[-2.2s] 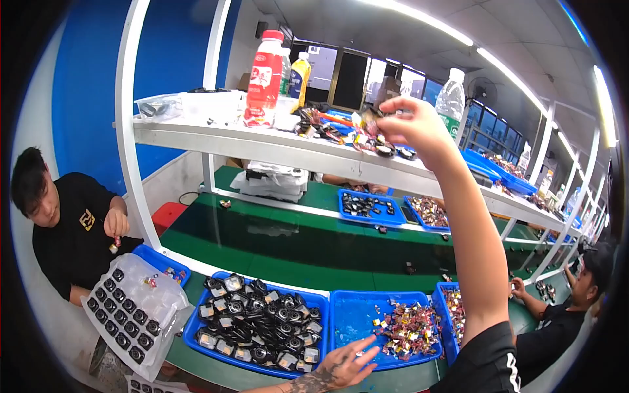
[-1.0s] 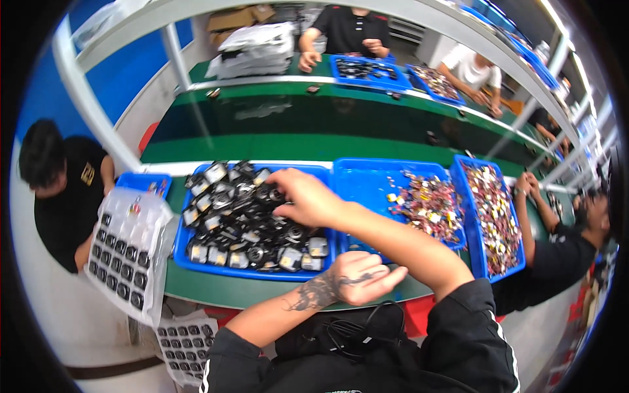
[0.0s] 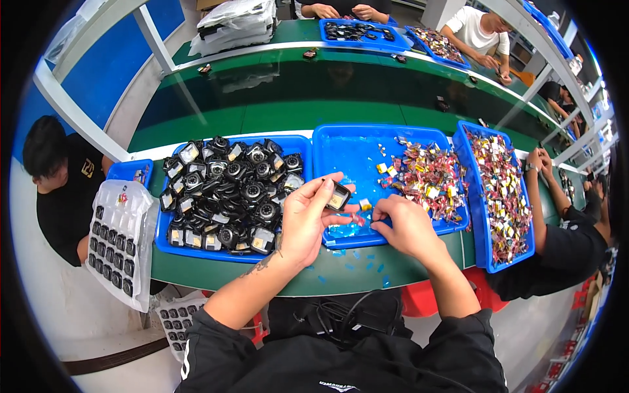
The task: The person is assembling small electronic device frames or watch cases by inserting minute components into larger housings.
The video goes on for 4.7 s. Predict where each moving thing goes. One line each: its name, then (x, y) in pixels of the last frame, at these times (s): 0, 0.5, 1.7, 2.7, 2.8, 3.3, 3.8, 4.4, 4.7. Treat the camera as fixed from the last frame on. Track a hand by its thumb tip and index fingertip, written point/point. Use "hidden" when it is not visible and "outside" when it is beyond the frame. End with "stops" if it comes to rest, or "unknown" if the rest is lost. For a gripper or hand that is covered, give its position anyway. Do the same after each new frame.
black watch case: (337, 196) (329, 196) (336, 196) (328, 202) (328, 203) (352, 190) (360, 193) (363, 202) (368, 206)
red circuit board with battery: (360, 218) (365, 230) (369, 215) (356, 215) (355, 217) (362, 226) (357, 210) (361, 225) (372, 233)
left hand: (329, 182)/(340, 175) (340, 196)/(334, 176) (362, 221)/(360, 212) (356, 211)/(352, 207) (355, 211)/(351, 208) (351, 212)/(351, 169) (354, 217)/(358, 179) (355, 222)/(363, 187) (358, 228)/(366, 191)
right hand: (377, 225)/(382, 218) (380, 215)/(375, 206) (371, 205)/(370, 212) (372, 202)/(372, 187) (368, 199)/(366, 188) (363, 210)/(358, 198) (364, 208)/(365, 199) (371, 210)/(376, 206) (372, 216)/(378, 209)

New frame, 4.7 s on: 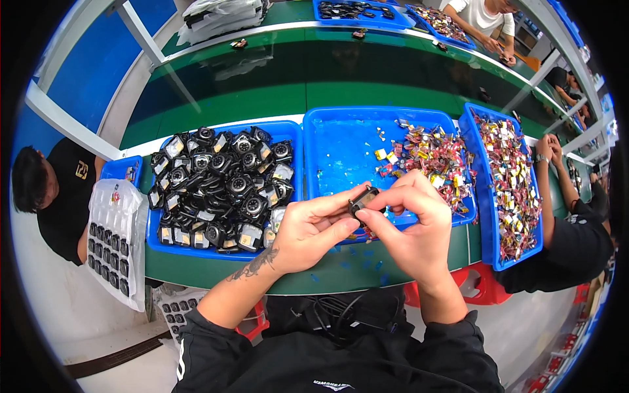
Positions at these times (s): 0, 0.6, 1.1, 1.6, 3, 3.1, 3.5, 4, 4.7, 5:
black watch case: (364, 200) (366, 201) (359, 195) (362, 206) (342, 183) (345, 139) (353, 86) (371, 78) stops
red circuit board with battery: (368, 232) (367, 230) (371, 217) (373, 215) (346, 185) (349, 143) (352, 84) (372, 77) stops
black watch case: hidden hidden hidden hidden hidden hidden (278, 151) (240, 143) (313, 189) (325, 187)
left hand: (353, 224)/(362, 183) (356, 225)/(365, 190) (354, 220)/(369, 201) (359, 221)/(366, 210) (353, 195)/(341, 164) (353, 197)/(321, 152) (371, 245)/(392, 230) (333, 233)/(309, 219) (305, 174)/(326, 175) (337, 186)/(336, 169)
right hand: (368, 212)/(374, 204) (367, 212)/(371, 205) (379, 219)/(379, 210) (376, 223)/(378, 205) (366, 193)/(370, 163) (361, 140)/(363, 115) (360, 91)/(369, 83) (251, 164)/(255, 152) (378, 176)/(388, 160) (445, 156)/(447, 146)

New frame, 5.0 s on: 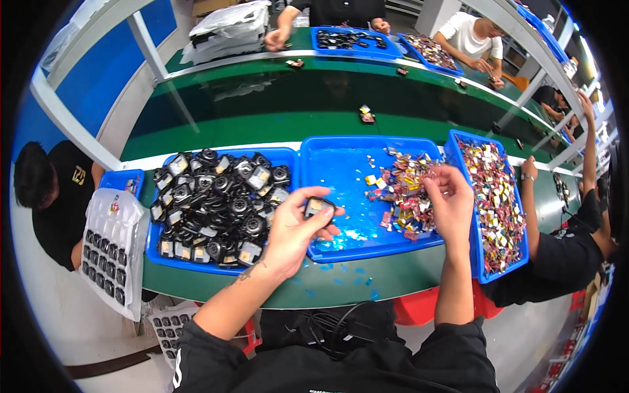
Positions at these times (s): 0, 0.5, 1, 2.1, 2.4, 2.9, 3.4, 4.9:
black watch case: (319, 209) (330, 223) (328, 215) (326, 215) (336, 221) (324, 215) (332, 220) (346, 207)
red circuit board with battery: hidden hidden (389, 217) (395, 225) (359, 244) (355, 230) (356, 237) (343, 238)
left hand: (330, 209)/(329, 194) (332, 213)/(327, 211) (334, 215)/(327, 199) (333, 212)/(338, 194) (359, 251)/(361, 240) (350, 237)/(350, 227) (354, 231)/(357, 234) (343, 224)/(352, 198)
right hand: (429, 180)/(431, 171) (442, 190)/(443, 183) (395, 216)/(397, 211) (405, 215)/(401, 216) (370, 233)/(371, 224) (358, 221)/(367, 219) (363, 228)/(359, 217) (352, 220)/(352, 213)

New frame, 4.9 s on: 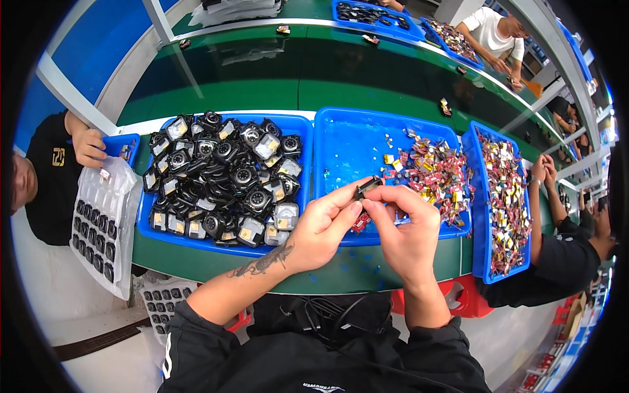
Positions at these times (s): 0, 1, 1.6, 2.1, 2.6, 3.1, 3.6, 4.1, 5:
black watch case: (368, 188) (363, 180) (370, 203) (371, 201) (368, 205) (350, 103) (370, 93) stops
red circuit board with battery: (361, 222) (364, 208) (387, 223) (382, 218) (373, 211) (353, 107) (372, 94) stops
black watch case: hidden hidden hidden hidden (290, 168) (290, 168) (264, 149) (315, 161) (334, 177)
left hand: (360, 206)/(371, 178) (348, 189)/(357, 162) (363, 220)/(374, 207) (365, 223)/(374, 203) (366, 218)/(368, 185) (362, 205)/(362, 172) (365, 245)/(384, 242) (323, 159)/(329, 150) (350, 190)/(354, 161)
right hand: (370, 203)/(372, 195) (361, 219)/(372, 203) (395, 217)/(395, 209) (382, 218)/(393, 191) (375, 216)/(388, 186) (361, 108)/(364, 88) (280, 146)/(293, 143) (328, 164)/(326, 158) (392, 174)/(392, 176)

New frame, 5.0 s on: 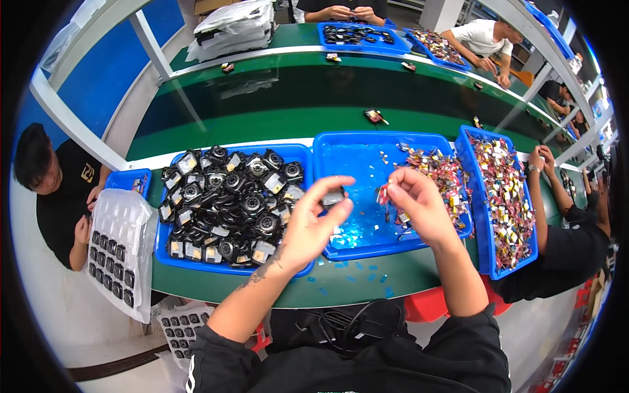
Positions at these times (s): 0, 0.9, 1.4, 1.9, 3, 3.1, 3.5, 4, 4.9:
black watch case: (333, 197) (336, 200) (337, 200) (342, 206) (348, 207) (351, 201) (361, 205) (369, 205) (376, 214)
red circuit board with battery: (384, 195) (372, 221) (363, 224) (363, 225) (374, 223) (382, 219) (376, 227) (368, 236) (375, 230)
left hand: (350, 207)/(351, 181) (363, 230)/(361, 219) (360, 225)/(356, 217) (362, 230)/(360, 221) (351, 212)/(362, 190) (351, 213)/(357, 180) (359, 222)/(361, 190) (362, 222)/(367, 201) (361, 230)/(368, 206)
right hand: (388, 188)/(388, 190) (371, 222)/(368, 208) (368, 218)/(375, 213) (367, 215)/(368, 209) (383, 215)/(384, 210) (382, 218)/(381, 211) (370, 226)/(364, 210) (374, 221)/(375, 209) (374, 224)/(390, 224)

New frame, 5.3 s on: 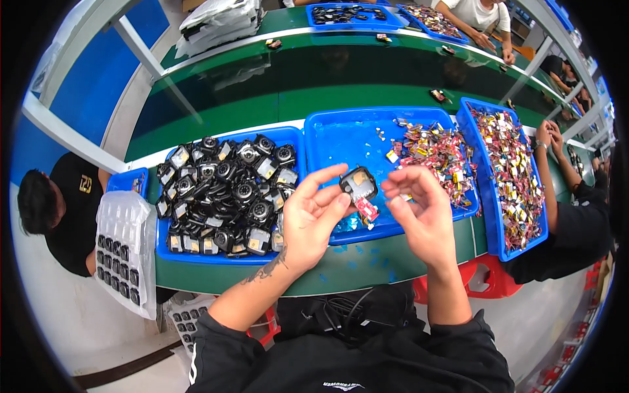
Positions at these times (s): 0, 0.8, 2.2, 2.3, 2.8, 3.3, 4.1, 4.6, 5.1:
black watch case: (359, 184) (355, 203) (350, 200) (349, 199) (351, 203) (330, 145) (352, 83) stops
red circuit board with battery: (366, 209) (370, 216) (358, 207) (357, 205) (354, 213) (332, 149) (350, 84) stops
black watch case: hidden hidden hidden hidden (285, 178) (285, 178) (266, 166) (296, 177) (335, 193)
left hand: (348, 199)/(348, 170) (360, 219)/(371, 202) (368, 228)/(374, 200) (365, 222)/(372, 196) (363, 221)/(371, 190) (344, 196)/(314, 154) (371, 260)/(382, 285) (333, 186)/(338, 183) (349, 193)/(349, 182)
right hand: (382, 200)/(391, 186) (385, 210)/(384, 211) (380, 214)/(392, 195) (379, 212)/(395, 196) (378, 208)/(394, 191) (357, 147)/(362, 123) (279, 168)/(286, 156) (343, 192)/(339, 175) (452, 165)/(457, 163)

